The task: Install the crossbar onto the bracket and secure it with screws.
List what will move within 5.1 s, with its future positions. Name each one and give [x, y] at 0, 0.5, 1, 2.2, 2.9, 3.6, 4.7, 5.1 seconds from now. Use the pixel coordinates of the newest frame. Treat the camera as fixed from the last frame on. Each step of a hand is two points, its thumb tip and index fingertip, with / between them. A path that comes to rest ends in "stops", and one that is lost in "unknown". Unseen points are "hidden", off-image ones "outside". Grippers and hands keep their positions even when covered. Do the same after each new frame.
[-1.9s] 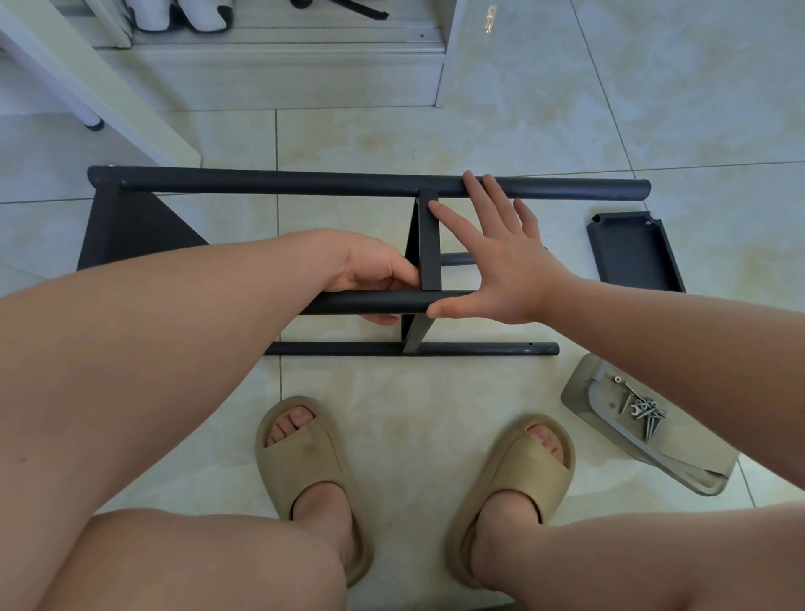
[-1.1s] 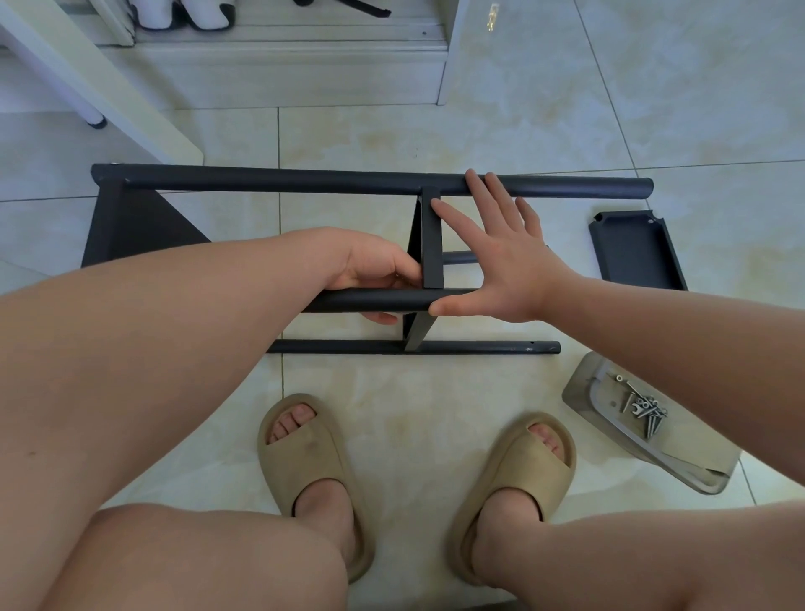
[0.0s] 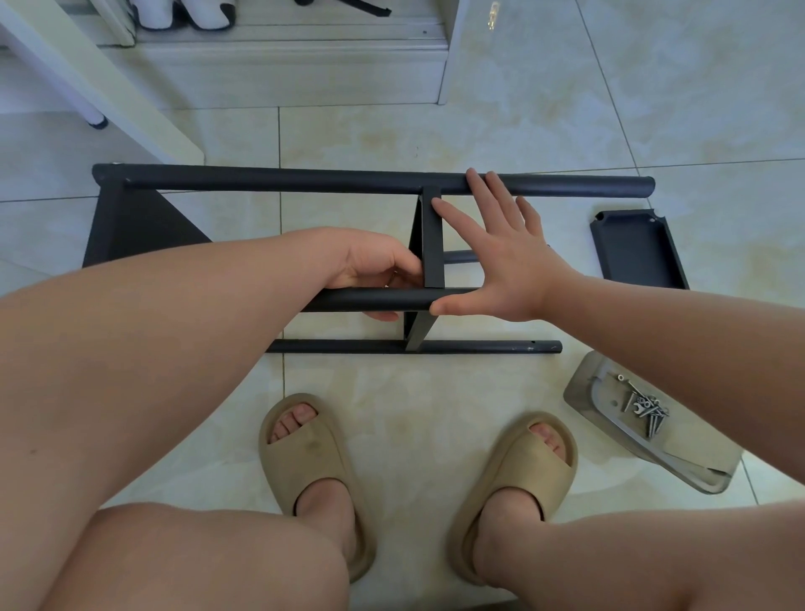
black metal rack frame with shelves: [426, 257] [426, 257] [427, 253] [417, 241] [393, 233] [394, 214] [393, 229] [393, 229]
left hand: [425, 284]/[433, 292] [424, 293]/[434, 298] [420, 279]/[437, 278] [378, 197]/[370, 177] [371, 328]/[365, 313] [478, 298]/[468, 286] [614, 379]/[600, 388] [596, 374]/[577, 381]
right hand: [427, 303]/[438, 197] [429, 303]/[438, 197] [428, 302]/[438, 196] [520, 202]/[523, 177] [468, 308]/[477, 300] [578, 349]/[573, 306] [625, 402]/[632, 404] [626, 392]/[631, 395]

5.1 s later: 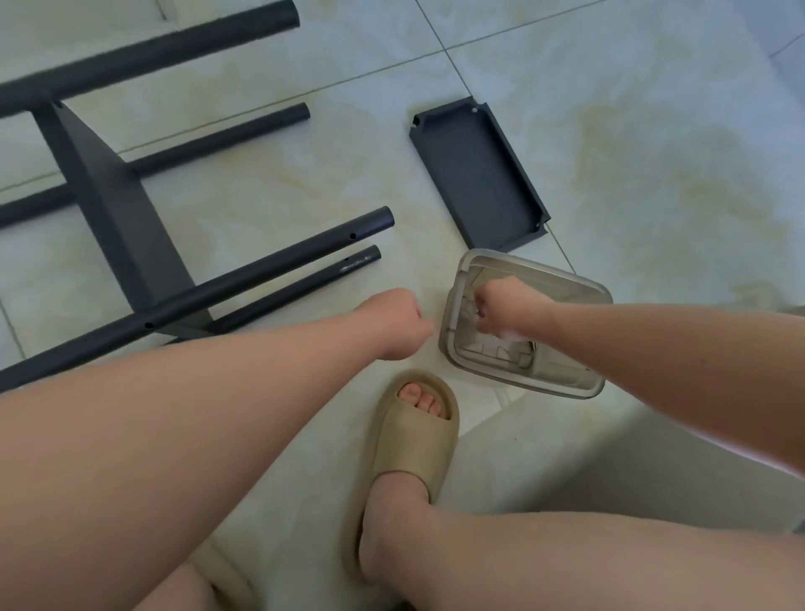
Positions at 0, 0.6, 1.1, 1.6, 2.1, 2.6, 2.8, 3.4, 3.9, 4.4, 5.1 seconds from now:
silver screw: hidden hidden [115, 313] [153, 332] stops
left hand: [430, 321]/[417, 334] [103, 281]/[101, 297] [119, 298]/[129, 298] [151, 283]/[143, 324] [149, 285]/[142, 324] [148, 285]/[137, 326] [148, 285]/[136, 326] [140, 287]/[145, 326] [141, 286]/[152, 320] [145, 289]/[147, 316] [114, 250]/[113, 278]
right hand: [482, 319]/[489, 320] [240, 312]/[241, 311] [133, 312]/[119, 316] [164, 334]/[164, 332] [166, 338]/[172, 337] [155, 338]/[168, 335] [151, 337]/[162, 337] [146, 335]/[153, 336] [142, 330]/[154, 310] [146, 315]/[172, 299] [158, 356]/[181, 280]

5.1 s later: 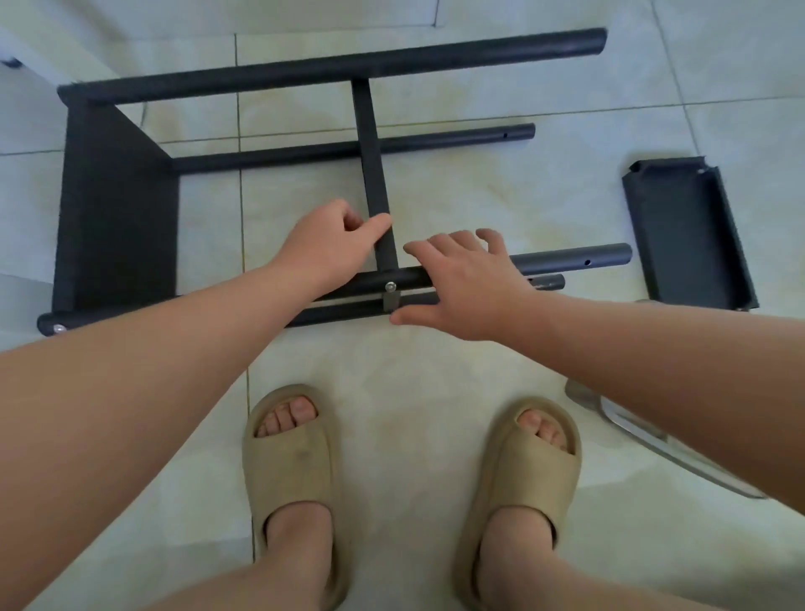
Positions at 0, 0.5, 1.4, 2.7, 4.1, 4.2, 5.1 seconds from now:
left hand: [386, 212]/[366, 235] [650, 334]/[637, 321] [621, 373]/[621, 372] [493, 195]/[507, 240] [367, 271]/[376, 272] stops
right hand: [389, 314]/[411, 254] [690, 417]/[694, 349] [637, 375]/[637, 361] [521, 225]/[506, 220] [375, 288]/[369, 189] [374, 289]/[361, 196] [374, 287]/[365, 196]

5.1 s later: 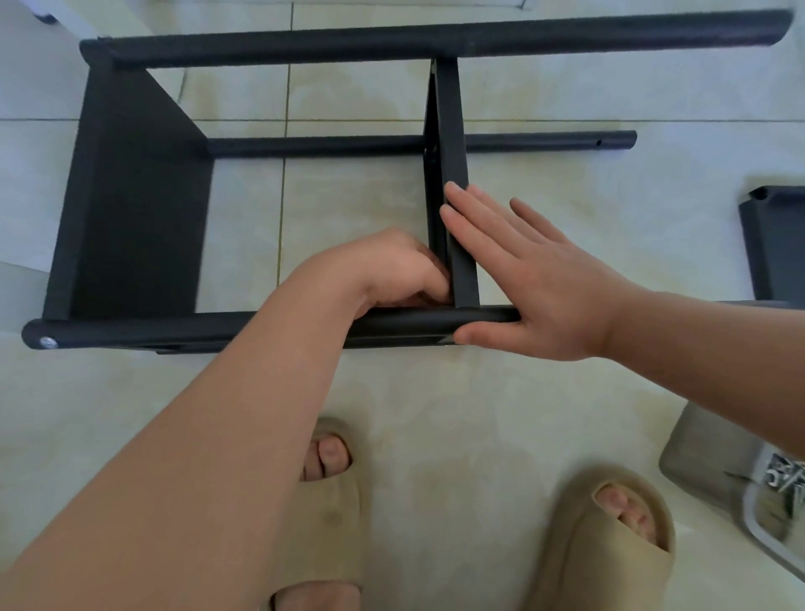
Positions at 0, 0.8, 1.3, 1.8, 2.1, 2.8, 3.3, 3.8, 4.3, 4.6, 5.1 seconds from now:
left hand: [439, 303]/[450, 302] [451, 302]/[464, 313] stops

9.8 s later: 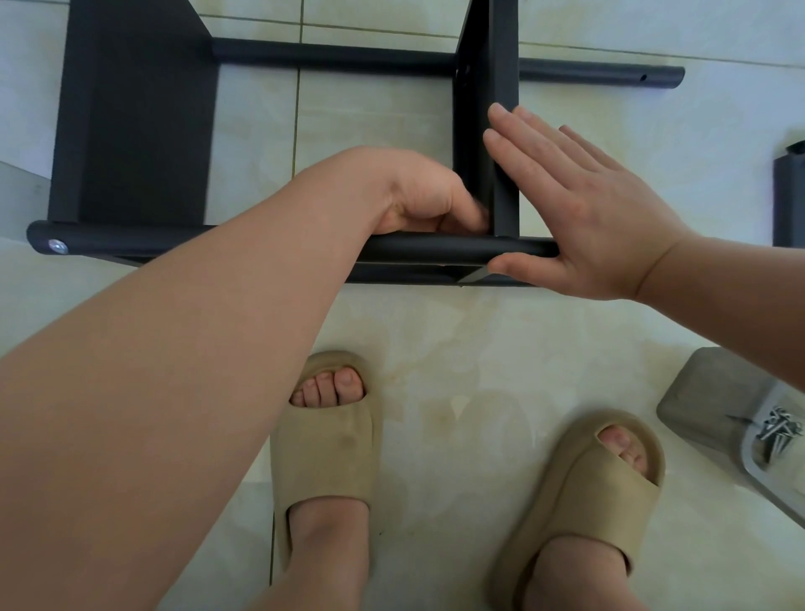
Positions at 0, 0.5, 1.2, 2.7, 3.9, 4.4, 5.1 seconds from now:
left hand: [475, 244]/[496, 253] [480, 244]/[492, 252] [475, 243]/[491, 245] [470, 238]/[490, 237] [469, 242]/[483, 242] [471, 241]/[490, 238] [473, 244]/[478, 248]

